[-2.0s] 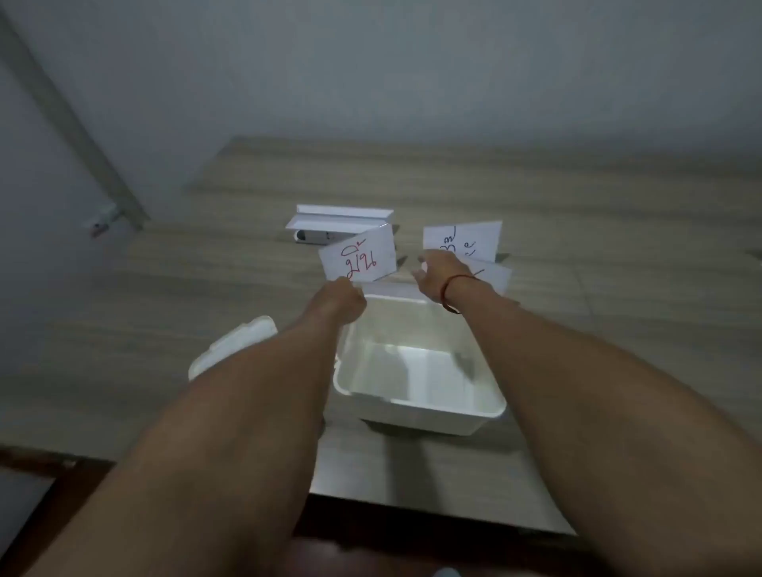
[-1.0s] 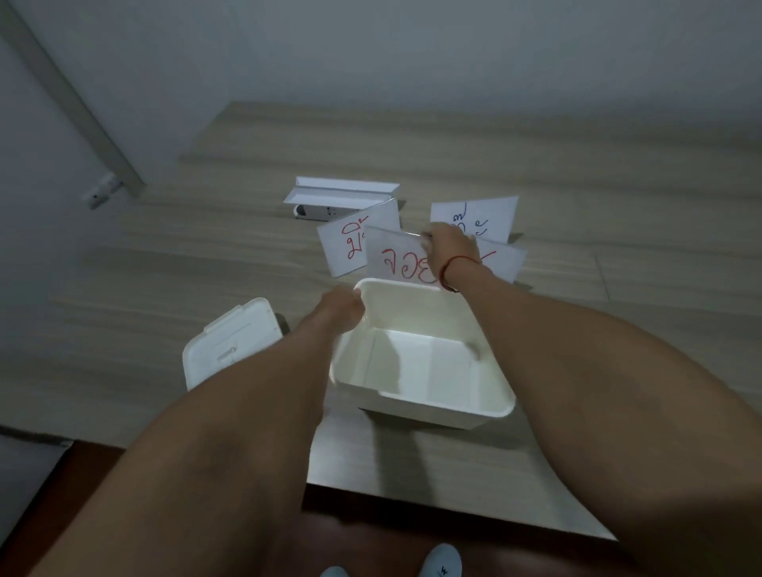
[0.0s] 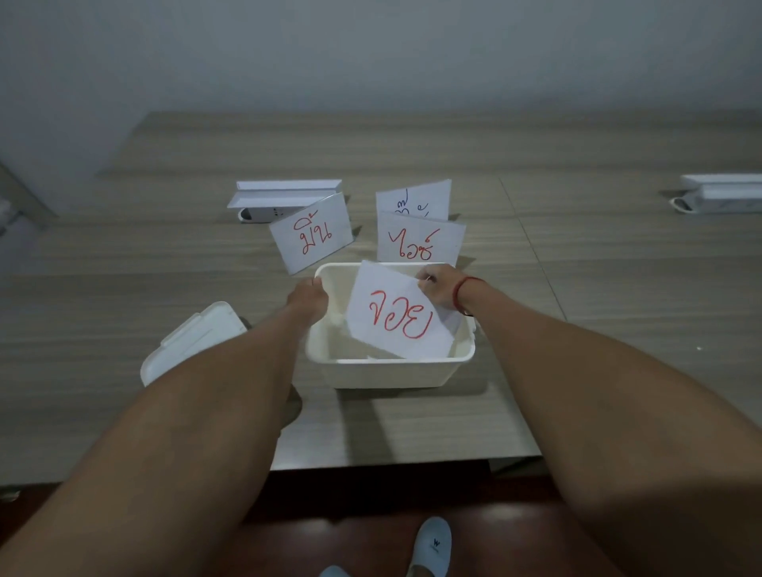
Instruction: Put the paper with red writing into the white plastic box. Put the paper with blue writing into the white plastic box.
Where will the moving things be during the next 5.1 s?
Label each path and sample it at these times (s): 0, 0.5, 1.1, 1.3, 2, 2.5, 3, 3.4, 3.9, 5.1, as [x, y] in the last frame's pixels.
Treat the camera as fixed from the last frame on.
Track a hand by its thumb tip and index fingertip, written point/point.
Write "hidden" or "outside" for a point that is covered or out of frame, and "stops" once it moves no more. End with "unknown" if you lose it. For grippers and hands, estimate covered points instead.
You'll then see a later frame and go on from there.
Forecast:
white plastic box: [388, 339] [388, 325] [386, 297] [387, 297] [387, 294] [377, 295] [343, 287] [339, 288] [342, 288] [349, 284]
paper with red writing จอย: [401, 313] [386, 332] [386, 332] [386, 332] [386, 332] hidden hidden hidden hidden hidden
paper with red writing ไอซ์: [419, 243] [419, 243] [407, 224] [403, 227] [398, 205] [360, 303] [360, 303] [360, 303] [360, 303] hidden
paper with red writing มิ้น: [312, 233] [312, 233] [312, 233] [312, 233] [312, 233] [312, 233] [312, 233] [298, 227] [307, 223] [371, 280]
left hand: [314, 277]/[316, 290] [315, 273]/[318, 288] [315, 238]/[317, 256] [315, 239]/[317, 256] [315, 251]/[318, 265] [308, 256]/[311, 269] [271, 258]/[269, 270] [268, 251]/[273, 269] [268, 249]/[275, 266] [271, 256]/[271, 262]
right hand: [422, 282]/[413, 288] [383, 299]/[385, 305] [428, 218]/[425, 215] [423, 220]/[422, 216] [414, 165]/[401, 165] [379, 309]/[376, 314] [328, 216]/[331, 205] [319, 210]/[310, 193] [329, 202]/[323, 205] [352, 264]/[368, 282]

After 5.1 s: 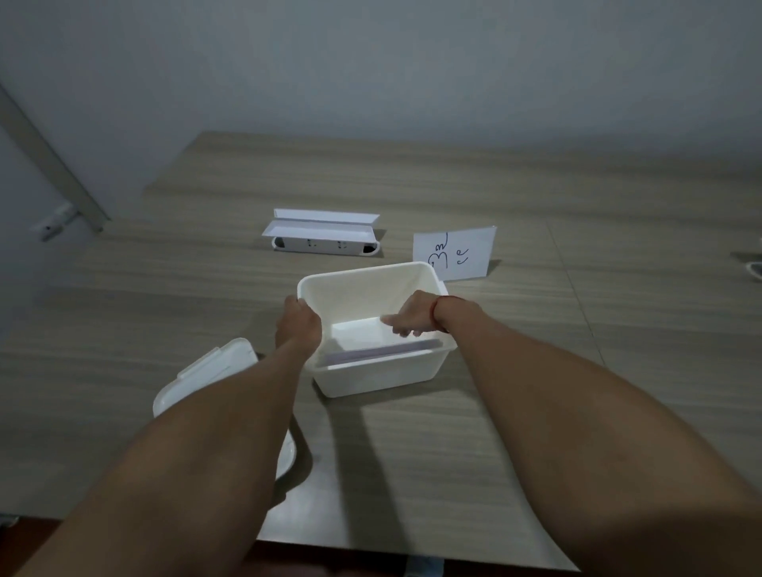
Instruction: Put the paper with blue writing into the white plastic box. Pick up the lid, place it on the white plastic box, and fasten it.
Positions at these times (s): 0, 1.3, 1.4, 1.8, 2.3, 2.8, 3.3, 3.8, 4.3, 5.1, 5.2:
white plastic box: [376, 330] [407, 311] [407, 312] [407, 312] [408, 319] [408, 314] [431, 284] stops
white plastic lid with handle: [210, 378] [210, 378] [210, 378] [210, 378] [210, 378] [210, 378] [210, 378] [224, 438] [129, 284] [192, 259] [221, 262]
paper with blue writing: [452, 253] [444, 235] [450, 222] [435, 231] [415, 266] [414, 327] [414, 327] [414, 327] hidden hidden hidden
left hand: [298, 301]/[297, 304] [341, 258]/[340, 276] [338, 262]/[338, 280] [336, 286]/[331, 292] [337, 288]/[339, 296] [339, 287]/[341, 297] [185, 321]/[178, 344] [176, 441]/[165, 453] [96, 335]/[76, 324] [120, 308]/[131, 287] [147, 292]/[156, 284]
right hand: [382, 318]/[397, 338] [452, 222]/[437, 216] [453, 204]/[438, 194] [440, 194]/[422, 189] [413, 232]/[397, 228] [404, 303]/[405, 299] [254, 291]/[270, 279] [273, 395]/[275, 391] [201, 238]/[204, 238] [237, 213]/[278, 224] [270, 215]/[298, 228]

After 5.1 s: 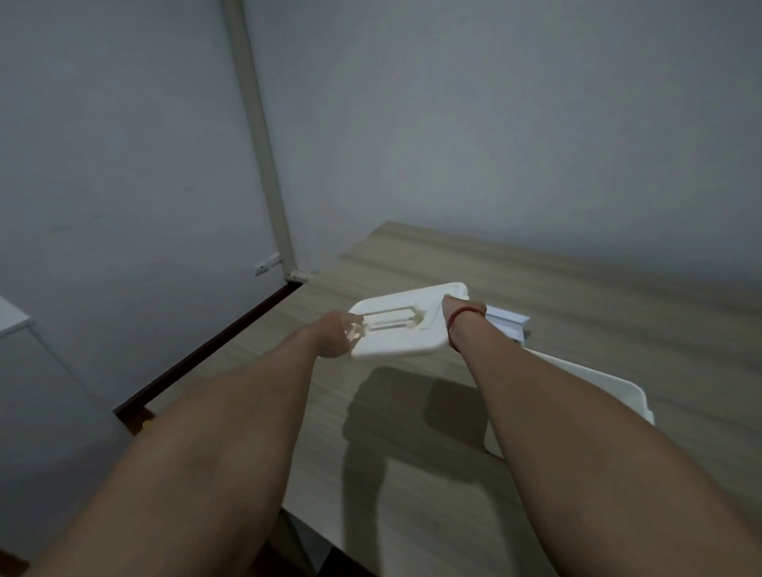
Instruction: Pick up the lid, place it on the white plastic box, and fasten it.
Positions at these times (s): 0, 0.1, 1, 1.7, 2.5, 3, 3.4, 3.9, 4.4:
white plastic box: [589, 387] [589, 387] [589, 387] [589, 387] [546, 462] [549, 463] [549, 461] [547, 462] [554, 425]
white plastic lid with handle: [407, 320] [424, 327] [572, 383] [563, 402] [563, 404] [565, 405] [565, 403] [564, 404] [568, 372]
left hand: [351, 340]/[356, 327] [368, 333]/[370, 330] [514, 349]/[491, 355] [507, 363]/[488, 370] [515, 362]/[489, 378] [507, 363]/[496, 377] [535, 347]/[495, 368] [537, 387]/[494, 372] [540, 352]/[504, 345]
right hand: [448, 296]/[468, 309] [471, 302]/[482, 316] [664, 372]/[676, 392] [648, 399]/[657, 415] [640, 398]/[649, 438] [649, 409]/[660, 433] [630, 391]/[649, 420] [610, 410]/[663, 430] [614, 373]/[651, 389]

